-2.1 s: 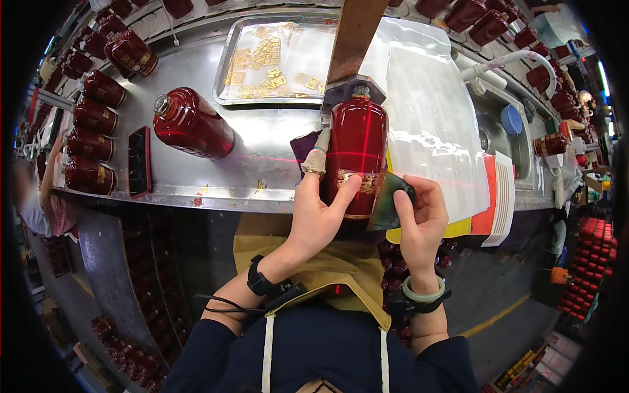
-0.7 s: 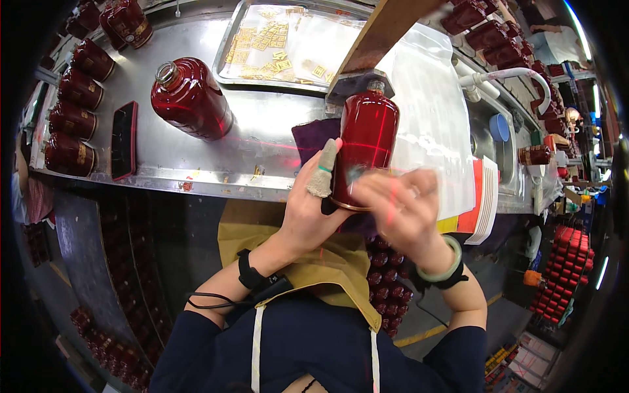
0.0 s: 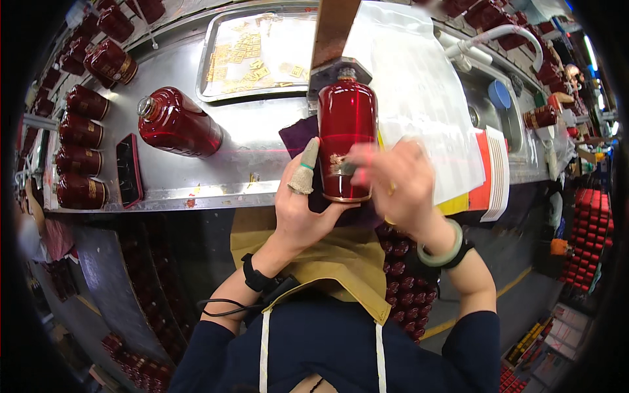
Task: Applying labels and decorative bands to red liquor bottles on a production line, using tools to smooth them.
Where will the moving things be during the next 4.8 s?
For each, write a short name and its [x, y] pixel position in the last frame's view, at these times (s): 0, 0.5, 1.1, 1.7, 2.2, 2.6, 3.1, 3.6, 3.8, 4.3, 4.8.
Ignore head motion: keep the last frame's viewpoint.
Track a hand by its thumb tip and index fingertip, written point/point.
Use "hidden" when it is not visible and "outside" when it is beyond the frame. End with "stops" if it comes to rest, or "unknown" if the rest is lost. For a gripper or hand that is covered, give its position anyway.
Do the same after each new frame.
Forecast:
dark green scraper card: [346, 167] [359, 166] [340, 209] [402, 167] [373, 177] [385, 177] [367, 176] [408, 122] [562, 108] [445, 139] [381, 153]
left hand: [350, 195]/[316, 141] [343, 195]/[323, 140] [339, 199]/[325, 141] [334, 193]/[326, 163] [323, 198]/[323, 176] [325, 195]/[331, 176] [331, 196]/[325, 155] [340, 200]/[332, 159] [332, 198]/[337, 162] [338, 191]/[321, 151] [343, 191]/[327, 140]
right hand: [363, 172]/[354, 161] [370, 184]/[361, 176] [362, 208]/[357, 206] [411, 155]/[410, 145] [386, 189]/[384, 182] [401, 189]/[397, 178] [371, 207]/[359, 192] [414, 138]/[422, 109] unknown

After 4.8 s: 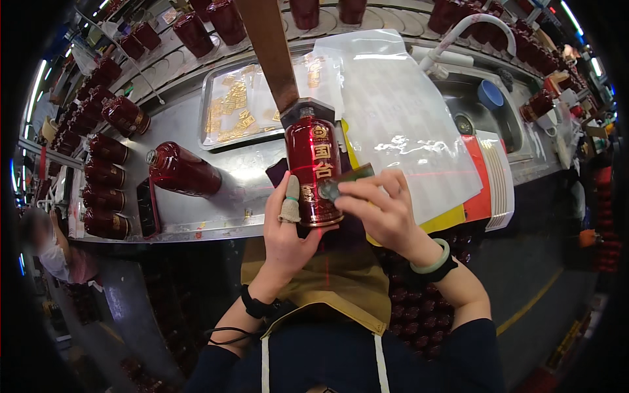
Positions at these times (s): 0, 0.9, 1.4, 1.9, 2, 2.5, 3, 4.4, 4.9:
dark green scraper card: [344, 182] [308, 242] [322, 234] [369, 180] [344, 191] [367, 196] [354, 203] [325, 207] [333, 213]
left hand: [324, 222]/[296, 177] [322, 222]/[293, 179] [320, 224]/[303, 191] [329, 230]/[323, 194] [323, 226]/[297, 190] [318, 224]/[290, 180] [310, 226]/[288, 183] [307, 223]/[288, 186] [312, 226]/[288, 183]
right hand: [352, 209]/[343, 200] [333, 243]/[317, 240] [335, 247]/[317, 246] [374, 169]/[377, 156] [346, 182]/[349, 167] [371, 183]/[375, 176] [360, 189]/[365, 183] [345, 219]/[333, 207] [339, 235]/[324, 225]

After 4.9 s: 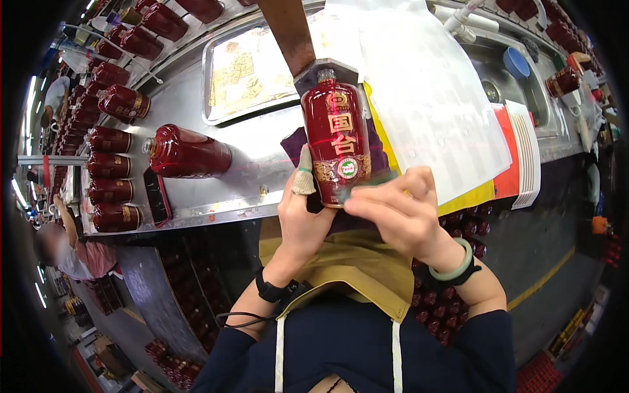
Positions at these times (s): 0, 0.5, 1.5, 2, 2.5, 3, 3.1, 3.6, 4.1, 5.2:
dark green scraper card: [364, 187] [369, 167] [336, 147] [351, 154] [337, 181] [416, 114] [410, 112] [333, 105] [355, 139] [413, 157]
left hand: [338, 197]/[310, 151] [344, 196]/[313, 153] [356, 193]/[307, 147] [346, 195]/[310, 150] [352, 212]/[315, 148] [367, 195]/[347, 127] [366, 190]/[347, 124] [312, 203]/[300, 114] [352, 219]/[310, 157] [333, 198]/[346, 192]
right hand: [370, 212]/[355, 202] [379, 194]/[365, 179] [344, 149]/[344, 130] [363, 179]/[348, 170] [354, 200]/[338, 196] [426, 100]/[426, 82] [418, 95]/[418, 79] [359, 119]/[341, 107] [366, 168]/[352, 156] [420, 150]/[425, 136]

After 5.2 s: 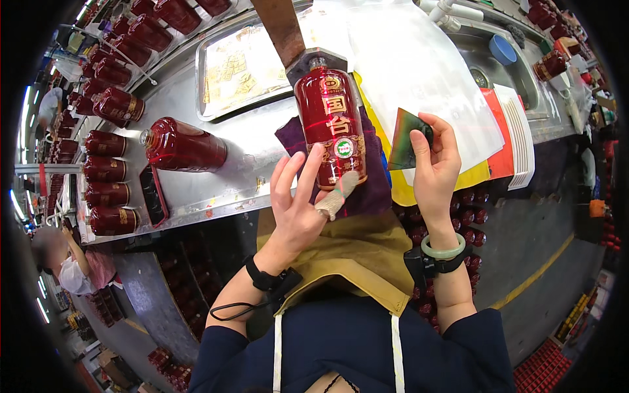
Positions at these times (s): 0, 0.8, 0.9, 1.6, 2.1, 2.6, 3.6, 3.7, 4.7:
dark green scraper card: [407, 140] [346, 185] [336, 199] [334, 176] [345, 201] [356, 147] [359, 159] [346, 174] [384, 138]
left hand: [330, 184]/[343, 177] [337, 181]/[307, 135] [338, 180]/[307, 135] [338, 181]/[305, 136] [339, 181]/[306, 134] [340, 184]/[309, 133] [338, 183]/[315, 138] [337, 182]/[315, 140] [352, 186]/[344, 144]
right hand: [413, 132]/[417, 119] [370, 202]/[355, 184] [369, 201]/[355, 183] [365, 179]/[352, 174] [373, 200]/[358, 202] [380, 153]/[366, 147] [369, 178]/[358, 172] [365, 187]/[354, 182] [390, 127]/[394, 114]

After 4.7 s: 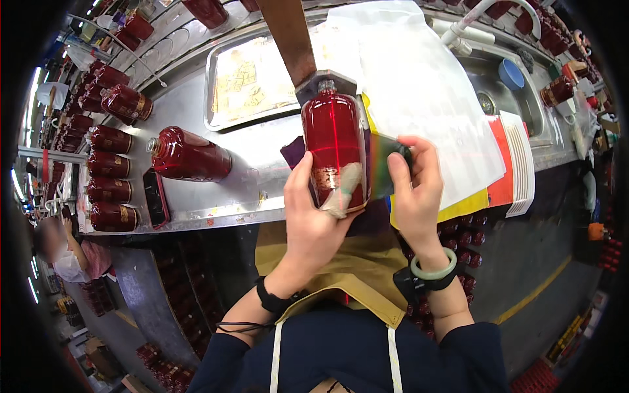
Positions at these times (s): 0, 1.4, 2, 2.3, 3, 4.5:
dark green scraper card: [387, 165] [378, 108] [421, 139] [427, 170] [354, 225] [388, 211]
square gold character label: hidden hidden hidden hidden [264, 86] [334, 138]
left hand: [352, 209]/[347, 168] [342, 207]/[320, 168] [263, 99]/[250, 90] [260, 81]/[250, 82] [254, 91]/[246, 71] [312, 149]/[318, 132]
right hand: [394, 155]/[399, 142] [376, 109]/[379, 89] [426, 127]/[423, 110] [394, 162]/[415, 166] [345, 227]/[324, 212] [361, 217]/[363, 200]

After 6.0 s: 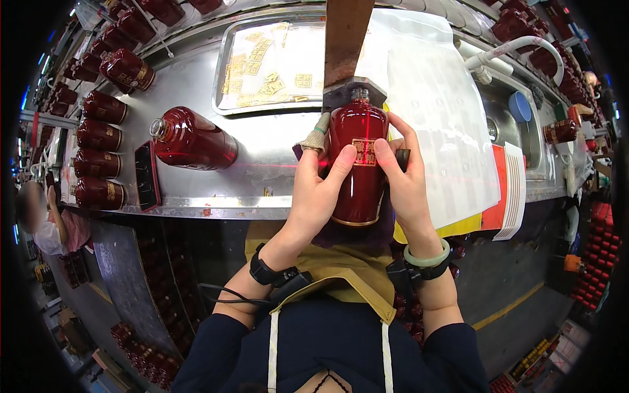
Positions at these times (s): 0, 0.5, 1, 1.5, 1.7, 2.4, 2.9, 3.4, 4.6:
dark green scraper card: [402, 159] [406, 155] [403, 157] [404, 157] [404, 157] [404, 157] [405, 157] [404, 157] [408, 172]
left hand: [351, 146]/[334, 117] [337, 132]/[336, 113] [355, 141]/[337, 113] [349, 138]/[336, 113] [351, 140]/[335, 113] [348, 141]/[335, 113] [353, 145]/[335, 114] [352, 146]/[333, 114] [334, 140]/[329, 118]
right hand: [375, 141]/[386, 118] [380, 139]/[386, 117] [373, 145]/[384, 118] [372, 145]/[384, 118] [371, 147]/[385, 118] [370, 146]/[385, 116] [371, 147]/[384, 118] [371, 148]/[384, 117] [420, 148]/[414, 123]

